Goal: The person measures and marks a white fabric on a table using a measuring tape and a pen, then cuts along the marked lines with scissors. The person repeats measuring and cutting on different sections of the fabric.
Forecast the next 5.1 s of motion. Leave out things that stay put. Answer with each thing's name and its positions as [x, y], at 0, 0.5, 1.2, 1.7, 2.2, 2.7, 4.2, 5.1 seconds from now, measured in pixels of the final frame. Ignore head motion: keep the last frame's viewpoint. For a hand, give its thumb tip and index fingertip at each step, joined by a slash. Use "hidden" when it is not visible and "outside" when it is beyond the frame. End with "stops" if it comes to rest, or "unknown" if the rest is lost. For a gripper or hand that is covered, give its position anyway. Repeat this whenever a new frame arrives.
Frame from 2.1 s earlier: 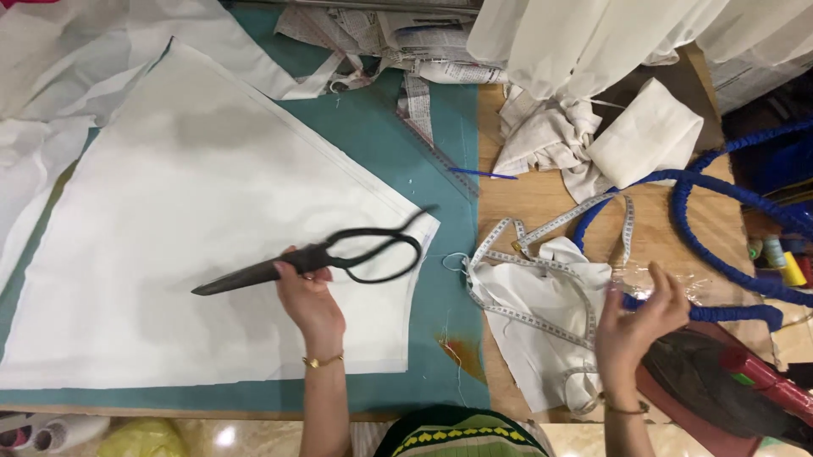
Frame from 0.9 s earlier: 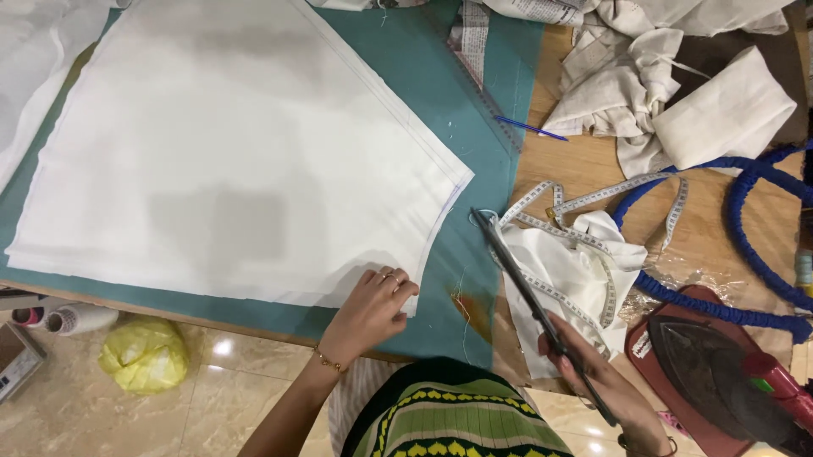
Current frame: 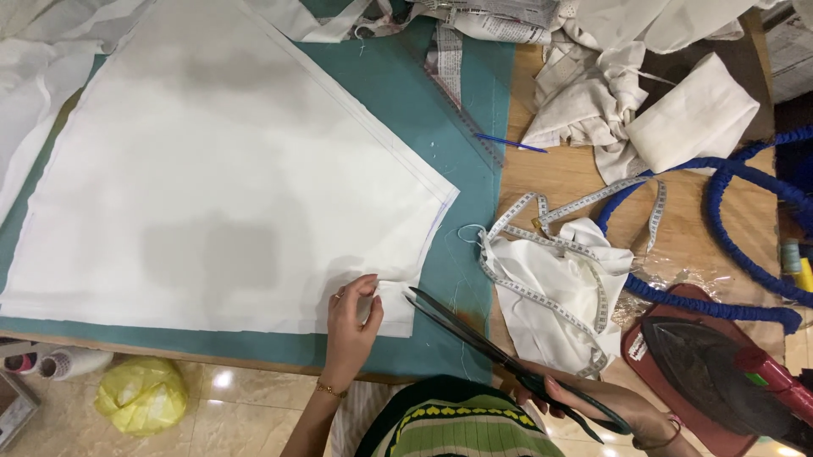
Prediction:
large black scissors: [514, 366] [508, 333] [525, 276] [507, 266] [499, 259] [496, 254] [497, 251] [476, 233]
left hand: [378, 301]/[375, 278] [384, 299]/[382, 283] [422, 256]/[420, 250] [429, 258]/[427, 251] [433, 273]/[431, 265] stops
right hand: [546, 382]/[519, 368] [537, 344]/[506, 338] [548, 286]/[523, 309] [518, 295]/[511, 266] [509, 289]/[506, 258] [508, 281]/[507, 252] [504, 274]/[502, 250] [477, 251]/[479, 238]

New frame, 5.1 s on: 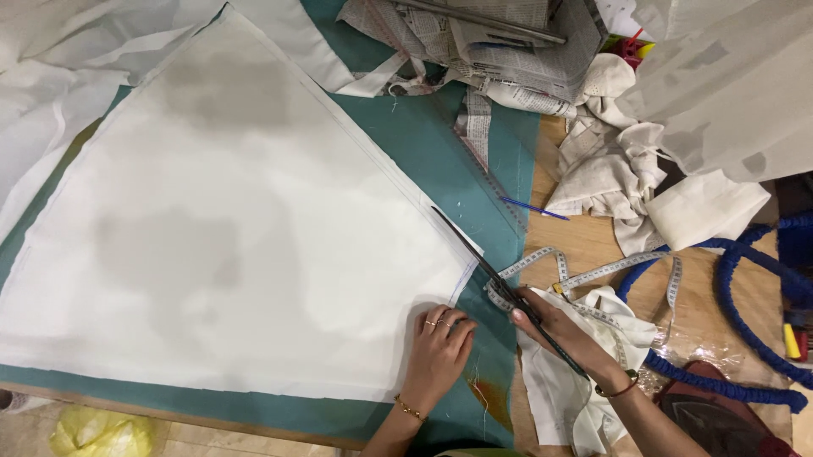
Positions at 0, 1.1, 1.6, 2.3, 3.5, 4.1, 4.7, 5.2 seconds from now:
large black scissors: [511, 293] [488, 268] [490, 266] [487, 258] [480, 246] [468, 233] [457, 219] [453, 212]
left hand: [472, 334]/[472, 326] [446, 245]/[443, 240] [446, 245]/[443, 239] [417, 212]/[413, 196] [403, 185]/[399, 160] [390, 171]/[389, 151] [382, 161]/[380, 143] [378, 154]/[374, 134]
right hand: [513, 313]/[510, 297] [494, 286]/[489, 273] [492, 285]/[491, 274] [488, 277]/[487, 263] [483, 265]/[484, 252] [471, 247]/[474, 243] [455, 231]/[457, 228] [450, 224]/[453, 230]

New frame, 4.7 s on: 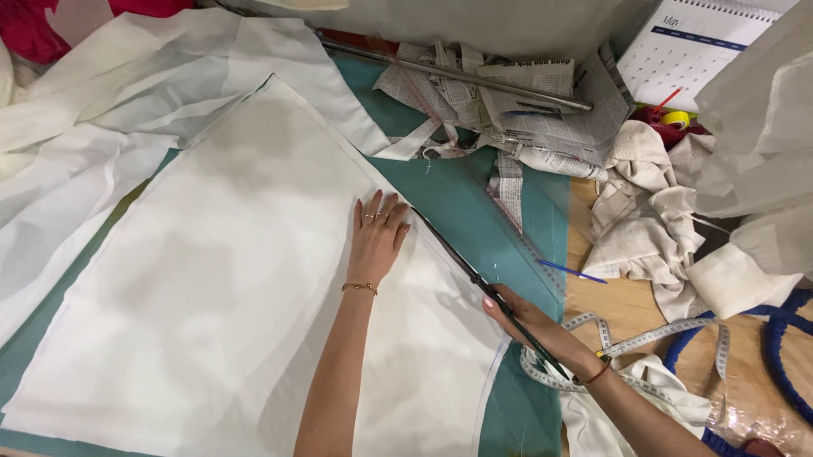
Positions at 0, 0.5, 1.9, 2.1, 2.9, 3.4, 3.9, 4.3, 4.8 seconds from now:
large black scissors: [484, 286] [479, 278] [454, 247] [447, 241] [435, 228] [433, 225] [480, 238] [573, 367] [610, 391]
left hand: [406, 225]/[404, 207] [402, 218]/[398, 199] [398, 212]/[387, 190] [397, 211]/[387, 187] [396, 212]/[385, 184] [396, 213]/[386, 184] [397, 211]/[387, 186] [407, 219]/[400, 194] [493, 302]/[494, 301]
right hand: [485, 300]/[483, 293] [478, 291]/[477, 294] [447, 259]/[453, 266] [440, 250]/[448, 263] [424, 234]/[441, 251] [421, 231]/[437, 249] [469, 245]/[477, 255] [562, 389]/[575, 362] [601, 432]/[630, 399]

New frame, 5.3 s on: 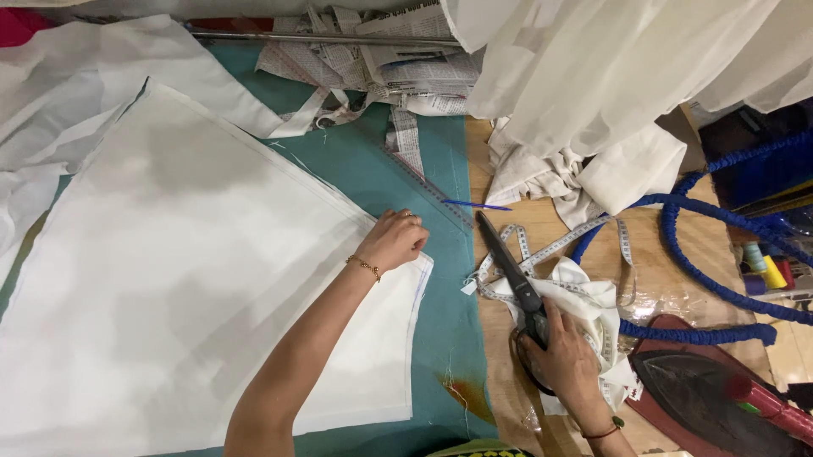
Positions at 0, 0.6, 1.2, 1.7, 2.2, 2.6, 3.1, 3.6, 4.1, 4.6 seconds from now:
large black scissors: [526, 296] [526, 296] [525, 298] [525, 303] [518, 301] [524, 321] [472, 347] [463, 351] [470, 345] [449, 343]
large white fabric panel: [188, 282] [188, 282] [188, 282] [188, 282] [188, 282] [188, 282] [188, 282] [205, 283] [213, 271] [190, 270]
thin white fabric trimming: [362, 212] [366, 212] [444, 180] [450, 178] [457, 177] stops
left hand: [413, 246]/[412, 251] [415, 243]/[415, 247] [442, 182]/[437, 182] [541, 153]/[541, 122] [395, 314]/[396, 301] [374, 412]/[375, 395] [387, 411]/[381, 406] [376, 419]/[370, 414] [228, 354]/[226, 355] [338, 380]/[331, 354]
right hand: [523, 340]/[550, 298] [521, 340]/[548, 298] [520, 340]/[547, 298] [519, 342]/[547, 301] [512, 341]/[540, 300] [514, 357]/[546, 329] [461, 385]/[493, 357] [454, 389]/[483, 360] [459, 383]/[489, 347] [482, 334]/[499, 312]

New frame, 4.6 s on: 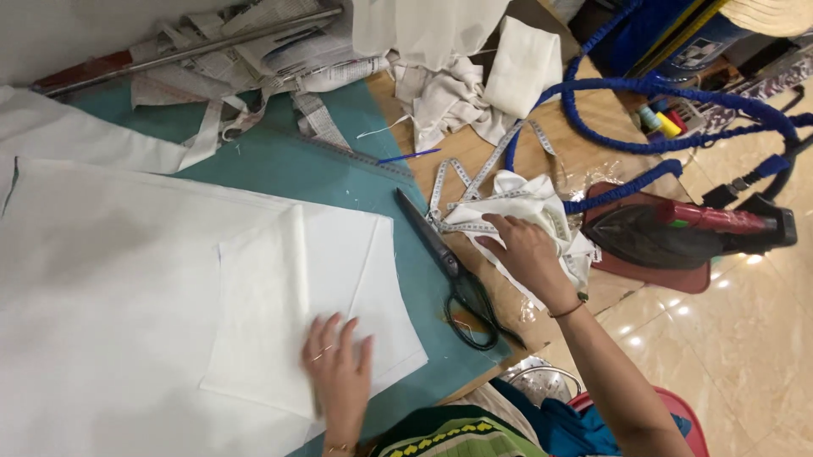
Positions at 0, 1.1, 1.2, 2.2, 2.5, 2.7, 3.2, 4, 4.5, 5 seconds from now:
large black scissors: [452, 267] [481, 306] [476, 332] [409, 335] [407, 333] [406, 335] [395, 314] [392, 308] [434, 254] [446, 235]
large white fabric panel: [184, 311] [175, 308] [174, 304] [186, 259] [192, 254] [191, 254] [191, 252] [188, 252] [201, 267] [201, 267]
left hand: [369, 340]/[353, 321] [404, 341]/[405, 332] [402, 340]/[403, 331] [391, 343]/[394, 339] [391, 343]/[394, 338] [392, 343]/[396, 337] [391, 343]/[395, 337] [393, 344]/[395, 340] [405, 340]/[404, 328] [391, 347]/[391, 339]
right hand: [478, 246]/[485, 221] [484, 346]/[494, 307] [485, 369]/[486, 336] [420, 359]/[431, 331] [410, 357]/[428, 329] [414, 354]/[430, 329] [412, 334]/[425, 312] [412, 325]/[423, 308] [449, 298]/[469, 256] [458, 273]/[465, 238]

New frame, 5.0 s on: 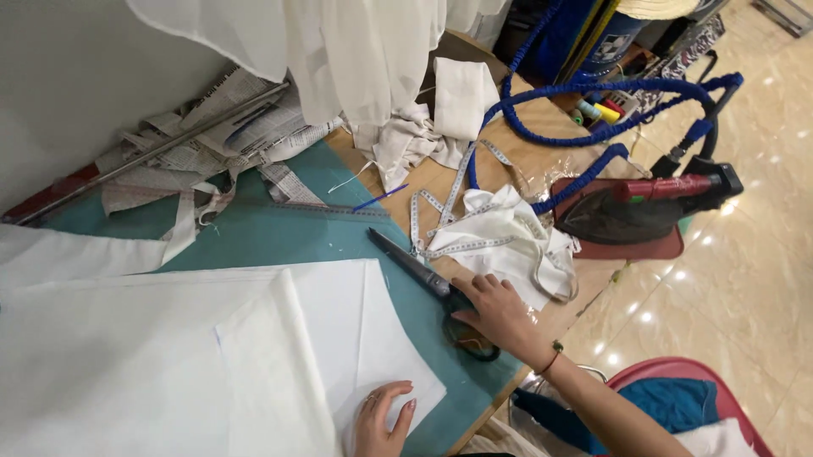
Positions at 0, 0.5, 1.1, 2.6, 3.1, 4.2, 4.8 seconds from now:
large black scissors: [440, 287] [466, 298] stops
white measuring tape: [451, 222] [436, 224] [453, 291] [507, 278] stops
left hand: [409, 402]/[406, 393] [419, 396]/[417, 389] [424, 382]/[432, 377] [435, 355]/[419, 329] [449, 387]/[453, 380] [451, 387]/[453, 382] [440, 376]/[442, 368]
right hand: [457, 311]/[456, 275] [447, 220]/[437, 209] [439, 371]/[442, 362] [468, 398]/[471, 391] stops

